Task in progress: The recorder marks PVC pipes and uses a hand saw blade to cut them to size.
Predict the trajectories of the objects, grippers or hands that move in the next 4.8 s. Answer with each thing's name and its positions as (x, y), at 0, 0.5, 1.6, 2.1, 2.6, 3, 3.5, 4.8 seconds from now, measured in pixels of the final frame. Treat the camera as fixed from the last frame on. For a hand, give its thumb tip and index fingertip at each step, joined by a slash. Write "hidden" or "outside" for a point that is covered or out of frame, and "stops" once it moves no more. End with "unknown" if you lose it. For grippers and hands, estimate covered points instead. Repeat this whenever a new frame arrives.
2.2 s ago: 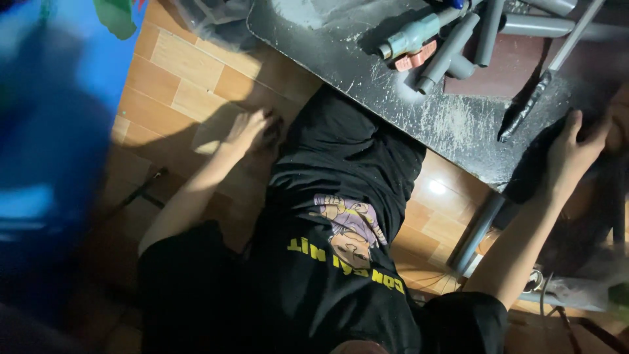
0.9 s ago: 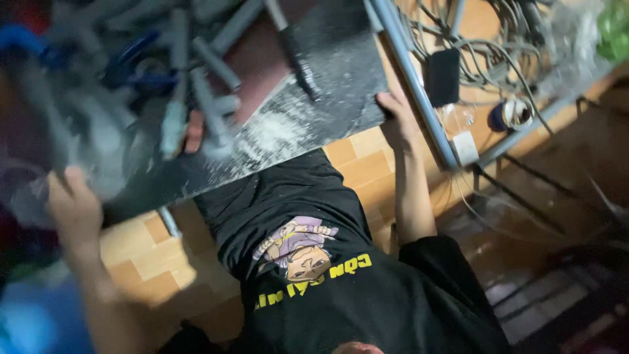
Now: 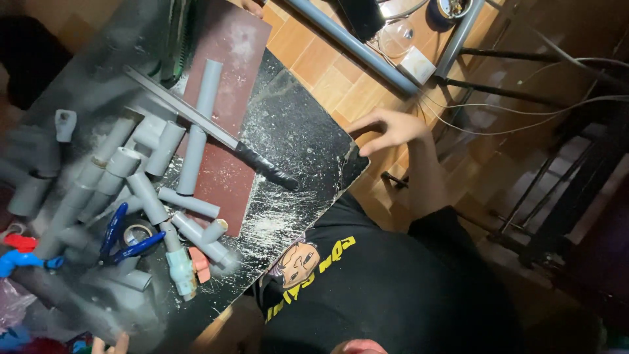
dark paint-worn folding table: (162, 157) (146, 171) (150, 193) (117, 221) stops
straight grey PVC pipe: (200, 126) (200, 126) (200, 126) (200, 126) (200, 126) (200, 126) (200, 126) (149, 185)
left hand: (110, 324)/(98, 307) (119, 330)/(108, 313) (97, 328)/(93, 318) (30, 326)/outside (9, 284)/outside (9, 259)/outside (97, 235)/(92, 230) (109, 243)/(82, 242)
right hand: (363, 150)/(343, 129) (361, 28)/(368, 24) outside (168, 13)/(161, 4) outside (116, 114)/(83, 99) (145, 122)/(130, 110) (174, 176)/(130, 168)

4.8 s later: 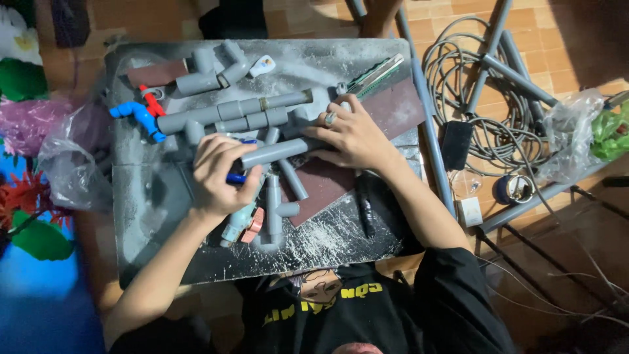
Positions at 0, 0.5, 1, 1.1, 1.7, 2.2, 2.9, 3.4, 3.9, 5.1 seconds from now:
straight grey PVC pipe: (290, 148) (281, 138) (291, 137) (296, 138) (307, 148) (310, 147) (308, 143) (306, 150) (306, 142) (310, 176)
left hand: (258, 163)/(251, 149) (252, 150)/(241, 128) (260, 143)/(260, 123) (270, 146)/(268, 127) (293, 138)/(285, 147) (291, 145)/(288, 142) (295, 152)/(290, 138) (294, 156)/(288, 146) (307, 154)/(293, 134) (79, 121)/(92, 120)
right hand: (314, 156)/(303, 130) (310, 148)/(309, 123) (310, 148)/(317, 123) (312, 149)/(321, 125) (321, 150)/(321, 129) (325, 146)/(327, 130) (325, 148)/(321, 128) (327, 155)/(325, 130) (319, 144)/(322, 129) (327, 151)/(307, 144)

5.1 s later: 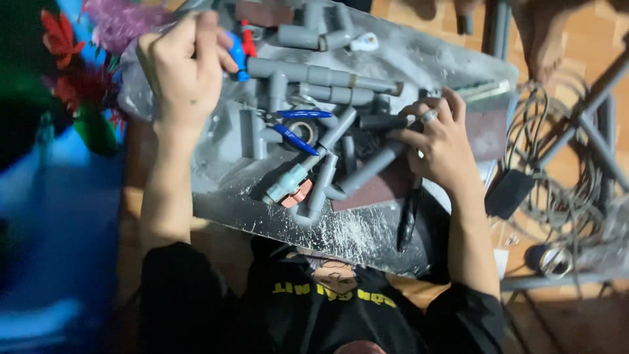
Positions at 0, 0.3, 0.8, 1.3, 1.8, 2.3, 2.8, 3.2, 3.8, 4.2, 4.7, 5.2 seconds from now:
straight grey PVC pipe: (378, 164) (375, 164) (391, 169) (400, 170) (399, 170) (399, 169) (402, 171) stops
clear plastic bag of pipe offcuts: (140, 84) (140, 84) (140, 84) (148, 90) (166, 110) (167, 98) (163, 101) (166, 106) (169, 107) (167, 107) (166, 111) (165, 118)
left hand: (218, 26)/(227, 30) (158, 115)/(154, 93) (189, 154)/(196, 150) (164, 104)/(163, 93) (166, 136)/(143, 110) (230, 135)/(225, 115) (205, 123)/(195, 102) (218, 124)/(216, 119) (186, 114)/(172, 103) (205, 99)/(192, 76) (196, 111)/(179, 89) (196, 109)/(178, 91)
right hand: (410, 147)/(396, 132) (399, 142)/(375, 133) (410, 131)/(398, 114) (403, 129)/(393, 107) (401, 124)/(394, 108) (401, 123)/(396, 108) (403, 124)/(398, 109) stops

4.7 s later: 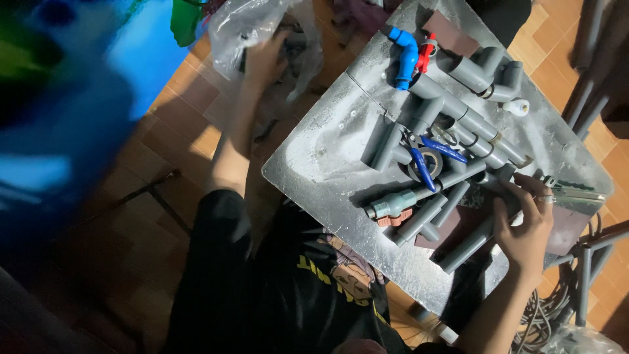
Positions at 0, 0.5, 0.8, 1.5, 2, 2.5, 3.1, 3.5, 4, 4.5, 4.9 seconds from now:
straight grey PVC pipe: (474, 242) (476, 242) (476, 243) (478, 243) (481, 243) (481, 243) (479, 248) (485, 248) (487, 245) (491, 243) (494, 240)
clear plastic bag of pipe offcuts: (265, 47) (260, 53) (255, 58) (260, 60) (263, 62) (262, 59) (262, 58) (264, 49) (291, 54) stops
left hand: (288, 62)/(287, 33) (288, 60)/(285, 34) (263, 25)/(255, 18) (250, 39)/(257, 15) outside/(265, 3) (243, 40)/(247, 23) (262, 45)/(266, 22) (296, 47)/(301, 38) (459, 140)/(486, 143) (480, 218)/(495, 213) (475, 216)/(487, 214)
right hand: (498, 202)/(505, 187) (500, 204)/(507, 189) (501, 202)/(511, 189) (504, 202)/(513, 190) (505, 203)/(515, 189) (508, 202)/(519, 190) (504, 206)/(517, 190) (506, 208)/(528, 185) (514, 203)/(543, 186) (513, 201)/(550, 186) (546, 202)/(562, 206)

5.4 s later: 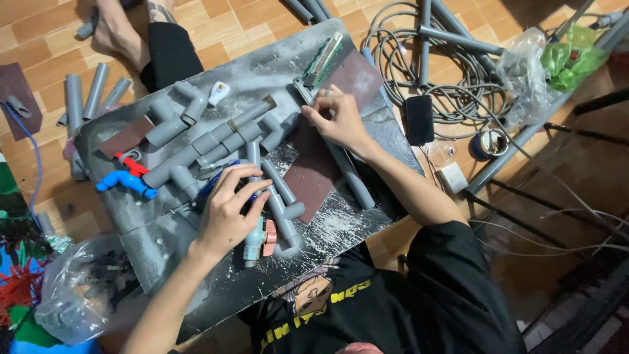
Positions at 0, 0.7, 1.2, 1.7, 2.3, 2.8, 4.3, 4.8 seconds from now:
straight grey PVC pipe: (345, 165) (321, 162) (304, 142) (298, 147) (284, 142) (275, 137) (252, 147) (273, 130)
left hand: (266, 195)/(266, 182) (270, 200)/(271, 176) (273, 203)/(271, 174) (261, 197)/(262, 185) (237, 184)/(234, 173) (223, 174)/(222, 163) (201, 168)/(199, 169) (212, 169)/(211, 168)
right hand: (305, 109)/(321, 117) (321, 90)/(317, 103) (340, 73)/(327, 86) (338, 80)/(327, 92) (327, 91)/(318, 88) (323, 95)/(316, 86) (305, 125)/(290, 108) (311, 102)/(309, 84)

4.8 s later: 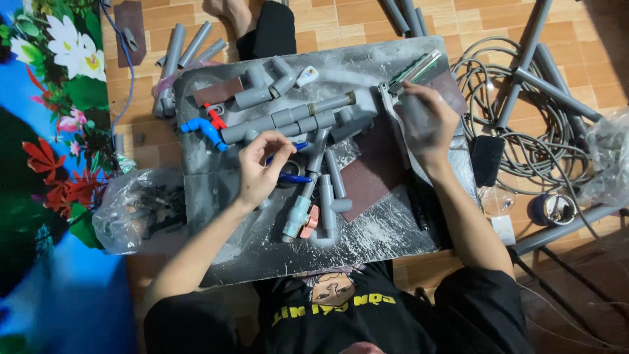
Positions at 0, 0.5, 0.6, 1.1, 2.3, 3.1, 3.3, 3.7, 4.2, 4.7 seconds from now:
straight grey PVC pipe: (352, 128) (362, 139) (359, 140) (348, 144) (334, 135) (339, 137) (339, 132) (338, 137) (332, 142) (325, 147)
left hand: (289, 148)/(288, 147) (299, 152)/(297, 149) (293, 152)/(297, 147) (303, 167)/(306, 155) (278, 143)/(278, 136) (280, 145)/(276, 139) (277, 139)/(278, 129) (282, 147)/(283, 141) (277, 149)/(273, 147) (269, 148)/(266, 148)
right hand: (397, 110)/(403, 93) (399, 118)/(393, 102) (398, 118)/(392, 103) (395, 122)/(387, 106) (388, 127)/(384, 112) (382, 130)/(381, 112) (382, 128)/(384, 111) (386, 128)/(384, 112) (383, 133)/(380, 117) (374, 144)/(370, 124)

